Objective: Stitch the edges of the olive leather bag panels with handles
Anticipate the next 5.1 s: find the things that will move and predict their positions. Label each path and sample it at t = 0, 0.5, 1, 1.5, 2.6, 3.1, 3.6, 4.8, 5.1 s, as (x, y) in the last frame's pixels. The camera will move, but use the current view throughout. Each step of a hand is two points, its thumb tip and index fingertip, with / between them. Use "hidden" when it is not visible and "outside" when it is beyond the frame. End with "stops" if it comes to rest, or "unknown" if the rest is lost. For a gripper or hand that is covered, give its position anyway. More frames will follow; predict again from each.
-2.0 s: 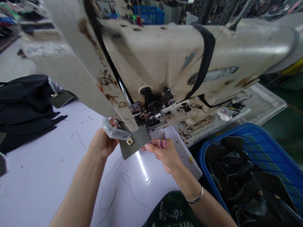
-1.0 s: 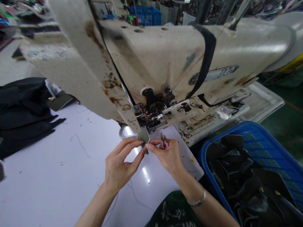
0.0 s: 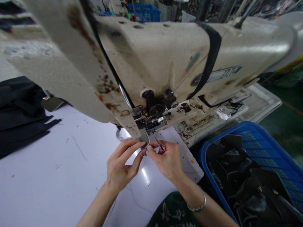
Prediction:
olive leather panel with handle: (142, 137) (142, 137) (142, 137) (140, 140) (133, 140) (133, 139) (131, 137) (128, 135) (128, 135)
pink thread snips: (160, 146) (164, 141) (162, 141) (166, 138) (162, 137) (160, 135) (158, 133) (150, 136) (151, 133)
left hand: (143, 150)/(146, 144) (142, 151)/(147, 145) (141, 153)/(150, 145) (131, 141)/(139, 146) (137, 131)/(136, 127) (136, 131)/(134, 127) (135, 127)/(129, 117) unknown
right hand: (149, 148)/(148, 151) (150, 146)/(146, 150) (150, 146)/(148, 154) (147, 142)/(147, 150) (146, 137)/(145, 145) (145, 135)/(143, 143) (143, 131)/(141, 138) (138, 130)/(138, 143) (138, 129)/(136, 141)

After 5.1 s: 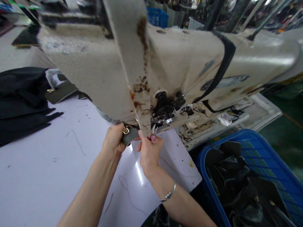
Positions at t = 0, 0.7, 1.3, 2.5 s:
olive leather panel with handle: (130, 134) (129, 136) (111, 133) (127, 151)
pink thread snips: (153, 134) (153, 133) (154, 133) (159, 132)
right hand: (141, 129)/(138, 141) (140, 129)/(138, 140) (141, 130)/(144, 143) (146, 134)/(152, 142)

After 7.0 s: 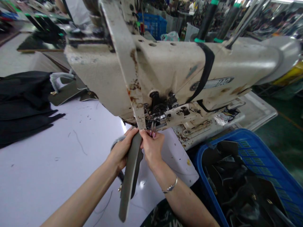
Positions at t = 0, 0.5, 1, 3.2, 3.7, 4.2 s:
olive leather panel with handle: (132, 170) (154, 163) (155, 159) (124, 133) stops
pink thread snips: (152, 131) (158, 129) (157, 128) hidden hidden (228, 131)
left hand: (139, 130)/(141, 132) (141, 130)/(140, 126) (141, 127)/(136, 122) unknown
right hand: (141, 129)/(141, 140) (144, 130)/(146, 132) (143, 130)/(145, 135) unknown

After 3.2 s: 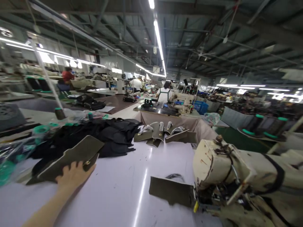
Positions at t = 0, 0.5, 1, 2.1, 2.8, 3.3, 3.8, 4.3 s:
olive leather panel with handle: hidden hidden outside outside (172, 181) (174, 177) (176, 174) (176, 174)
olive leather panel with handle: hidden hidden (85, 207) (77, 211) stops
pink thread snips: hidden hidden outside outside outside (212, 220) (208, 212) (203, 213)

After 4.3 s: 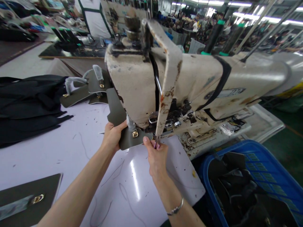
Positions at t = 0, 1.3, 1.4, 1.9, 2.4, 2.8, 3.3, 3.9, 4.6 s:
olive leather panel with handle: (130, 135) (130, 135) (130, 135) (130, 135) (130, 135) (130, 135) (128, 130) (112, 128) (94, 42)
olive leather panel with handle: (126, 125) (102, 121) (100, 121) (84, 155) (87, 162) (114, 158) (127, 156) (122, 156) (128, 153)
pink thread snips: (157, 143) (157, 139) (157, 138) (160, 140) (161, 143) (161, 140) (155, 150) (134, 141) (162, 149)
left hand: (132, 121)/(129, 118) (121, 128)/(115, 122) (121, 130)/(114, 123) (129, 154)/(114, 146) (134, 153)/(122, 147) (150, 167)/(151, 170) (132, 130)/(136, 128) (112, 128)/(116, 119) (121, 104)/(121, 97)
right hand: (146, 137)/(146, 150) (146, 134)/(146, 144) (147, 134)/(147, 144) (150, 137)/(152, 149) (151, 140)/(155, 150) (151, 137)/(158, 147) (142, 145)/(142, 149) (137, 131)/(123, 135) (152, 143)/(150, 147)

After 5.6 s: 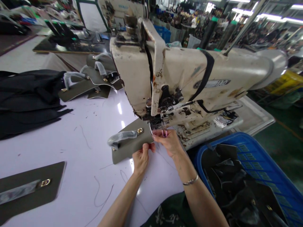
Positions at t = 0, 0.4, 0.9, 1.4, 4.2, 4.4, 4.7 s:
olive leather panel with handle: (132, 141) (132, 141) (132, 141) (132, 141) (118, 135) (118, 135) (116, 137)
pink thread snips: (163, 132) (165, 132) (168, 134) (165, 137) (159, 128) (154, 130) (153, 129)
right hand: (151, 135)/(151, 134) (152, 135)/(152, 134) (154, 136)/(154, 139) (154, 138)/(153, 145) (146, 122)/(145, 129) (145, 123)/(142, 130) (144, 123)/(141, 129)

